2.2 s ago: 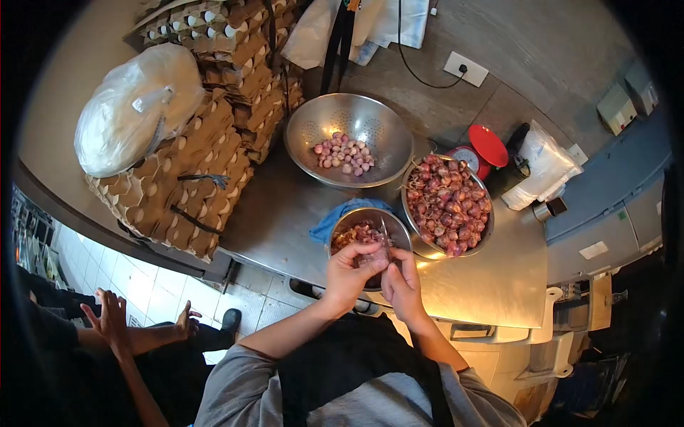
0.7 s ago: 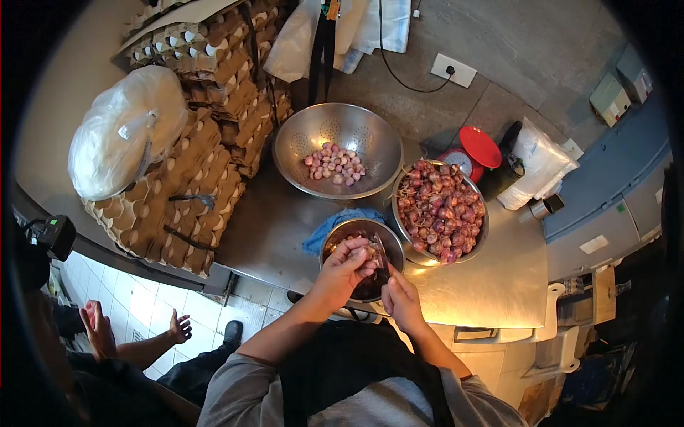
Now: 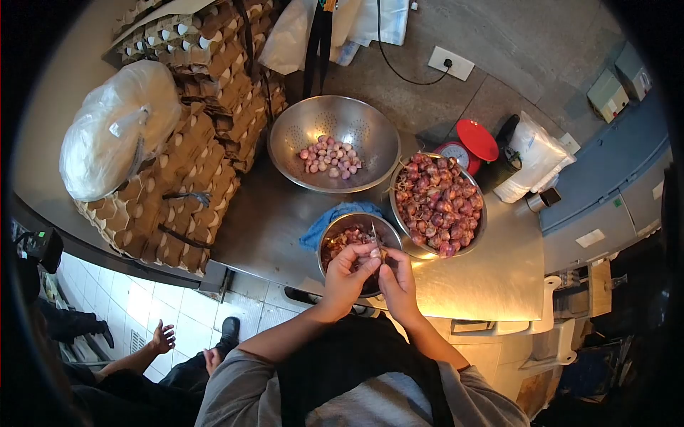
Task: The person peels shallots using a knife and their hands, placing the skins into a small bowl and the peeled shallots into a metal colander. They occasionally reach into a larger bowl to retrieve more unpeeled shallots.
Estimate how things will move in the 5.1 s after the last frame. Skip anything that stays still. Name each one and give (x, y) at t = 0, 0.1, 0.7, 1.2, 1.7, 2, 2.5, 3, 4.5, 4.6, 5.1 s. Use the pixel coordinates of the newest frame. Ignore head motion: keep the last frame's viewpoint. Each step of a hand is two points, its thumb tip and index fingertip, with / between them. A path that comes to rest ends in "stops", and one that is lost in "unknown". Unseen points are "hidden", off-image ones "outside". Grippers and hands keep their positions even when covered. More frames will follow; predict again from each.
small paring knife: (376, 242) (380, 239) (396, 236) (380, 250) (378, 249) (380, 245) (375, 252) (379, 249) (367, 251) (368, 250) (355, 253)
small pale shallot: (375, 254) (377, 253) (372, 255) (371, 252) (370, 252) (371, 254) (370, 252) (371, 250) (357, 251) (359, 251) (351, 256)
left hand: (376, 261)/(376, 248) (374, 258)/(376, 244) (371, 254)/(374, 240) (365, 252)/(368, 246) (372, 260)/(362, 235) (371, 261)/(363, 237) (372, 257)/(365, 238) (374, 257)/(367, 238) (363, 249)/(367, 236) (364, 250)/(367, 236) (353, 259)/(355, 246)
right hand: (385, 267)/(385, 254) (386, 264)/(385, 254) (402, 252)/(396, 248) (390, 272)/(382, 250) (385, 274)/(382, 251) (388, 270)/(385, 252) (384, 277)/(382, 254) (388, 273)/(382, 252) (380, 275)/(381, 248) (382, 275)/(381, 248) (364, 274)/(357, 249)

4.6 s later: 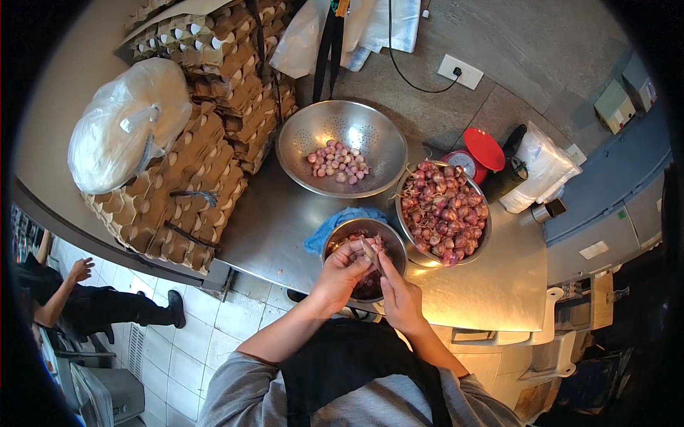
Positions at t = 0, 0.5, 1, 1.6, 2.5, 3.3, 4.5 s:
small paring knife: (372, 255) (359, 258) (354, 244) (376, 256) (379, 245) (377, 258) (397, 254)
small pale shallot: (363, 256) (355, 260) (333, 270) (359, 279) (365, 259) (360, 259) (373, 262)
left hand: (368, 256)/(372, 242) (357, 264)/(359, 251) (330, 274)/(335, 259) (352, 288)/(356, 273) (371, 262)/(364, 254) (365, 261)/(362, 246) (371, 260)/(376, 251)
right hand: (385, 281)/(385, 254) (367, 279)/(362, 254) (366, 270)/(360, 253) (380, 276)/(378, 255) (381, 272)/(378, 256) (380, 284)/(376, 262) (402, 273)/(401, 251)

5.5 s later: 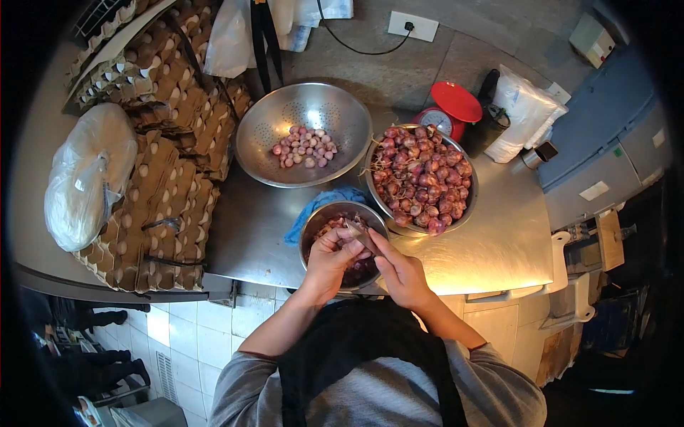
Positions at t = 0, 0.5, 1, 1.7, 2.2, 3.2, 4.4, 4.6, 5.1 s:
left hand: (356, 242)/(357, 234) (359, 244)/(361, 229) (349, 245)/(352, 232) (353, 253)/(355, 240) (357, 256)/(355, 241) (354, 257)/(345, 237) (358, 258)/(344, 238) (357, 256)/(343, 238) (351, 252)/(340, 238)

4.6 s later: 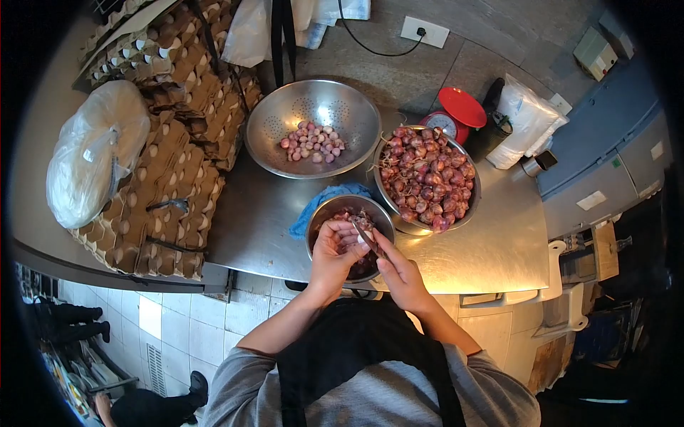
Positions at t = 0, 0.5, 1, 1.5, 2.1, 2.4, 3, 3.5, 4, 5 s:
small paring knife: (368, 239) (373, 229) (369, 226) (365, 235) (365, 229) (372, 227) (361, 230) (358, 233) (372, 224) (366, 221)
small pale shallot: (362, 239) (361, 235) (360, 238) (357, 236) (358, 234) (358, 231) (354, 230) (351, 234) (352, 229) (344, 229)
left hand: (367, 246)/(353, 228) (361, 241)/(351, 228) (361, 244)/(350, 230) (360, 245)/(347, 225) (359, 244)/(346, 220) (358, 239)/(349, 217) (359, 238)/(346, 212) (358, 239)/(339, 212) (353, 236)/(338, 213) (341, 235)/(330, 216)
right hand: (381, 259)/(379, 232) (383, 258)/(381, 231) (381, 254)/(377, 234) (377, 257)/(372, 232) (379, 257)/(372, 238) (384, 249)/(377, 228) (373, 254)/(372, 226) (372, 254)/(370, 228) (380, 248)/(377, 227) (373, 237)/(372, 215)

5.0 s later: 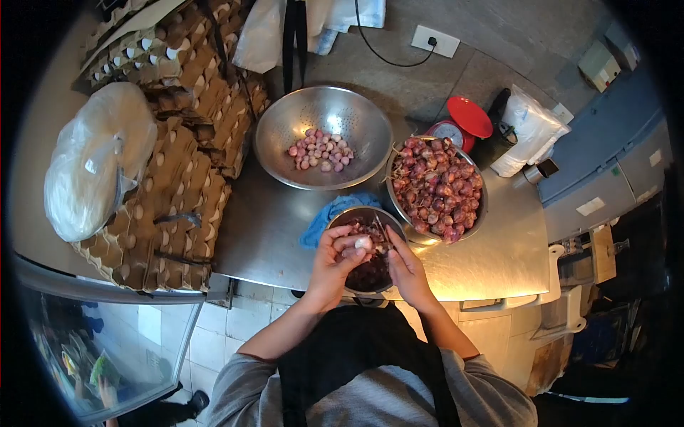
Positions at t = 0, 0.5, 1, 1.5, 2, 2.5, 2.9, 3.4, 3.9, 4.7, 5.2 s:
small paring knife: (384, 235) (394, 237) (420, 245) (441, 245) (417, 253) (404, 237) (397, 231) (308, 286) (321, 283) (401, 259) (377, 258)
small pale shallot: (363, 243) (380, 234) hidden hidden hidden hidden hidden hidden hidden hidden hidden
reddish-purple shallot: hidden hidden hidden (428, 176) (388, 222) (370, 240) (369, 248) (300, 322) (299, 320) (396, 264) (370, 266)
left hand: (361, 250)/(349, 230) (378, 238)/(366, 216) (425, 178)/(426, 170) (430, 185)/(425, 180) (394, 223)/(386, 214) (382, 246)/(372, 238) (368, 250)/(363, 249) (291, 318)/(304, 319) (290, 311)/(305, 321) (396, 266)/(391, 257) (375, 267)/(367, 257)
right hand: (391, 251)/(389, 229) (402, 258)/(393, 240) (437, 267)/(421, 249) (453, 260)/(438, 244) (438, 273)/(414, 259) (418, 251)/(406, 224) (409, 250)/(404, 221) (327, 310)/(316, 286) (331, 313)/(328, 281) (419, 289)/(410, 264) (389, 280)/(386, 255)

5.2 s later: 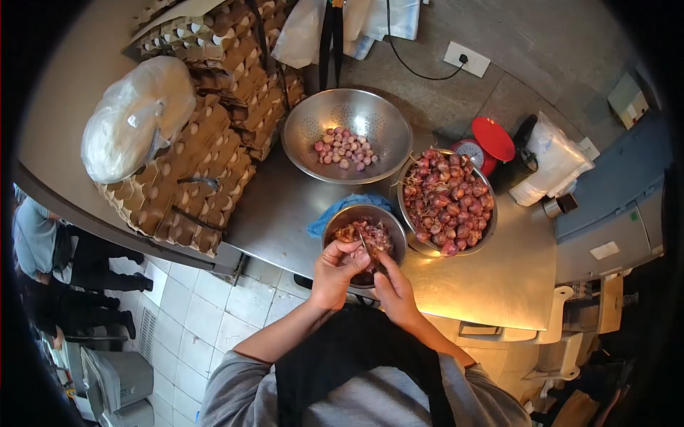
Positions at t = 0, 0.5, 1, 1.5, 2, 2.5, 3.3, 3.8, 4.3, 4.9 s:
small paring knife: (370, 252) (379, 230) (377, 232) (397, 236) (376, 241) (384, 230) (395, 219) (374, 233) (375, 233) (383, 231)
reddish-purple shallot: (360, 256) (370, 246) (372, 241) (366, 236) (366, 240) (373, 240) (364, 238) stops
left hand: (364, 258)/(359, 247) (362, 247)/(359, 240) (372, 247)/(375, 234) (359, 233)/(368, 223) (365, 241)/(366, 233) (367, 243)/(368, 228) (366, 242)/(366, 230) (360, 233)/(362, 224) (369, 246)/(356, 218) (367, 246)/(358, 222)
right hand: (377, 275)/(379, 251) (385, 255)/(381, 251) (383, 258)/(383, 245) (399, 252)/(400, 230) (379, 267)/(383, 243) (386, 250)/(387, 243) (401, 244)/(399, 239) (381, 258)/(378, 234) (383, 259)/(380, 237) (387, 255)/(384, 234)

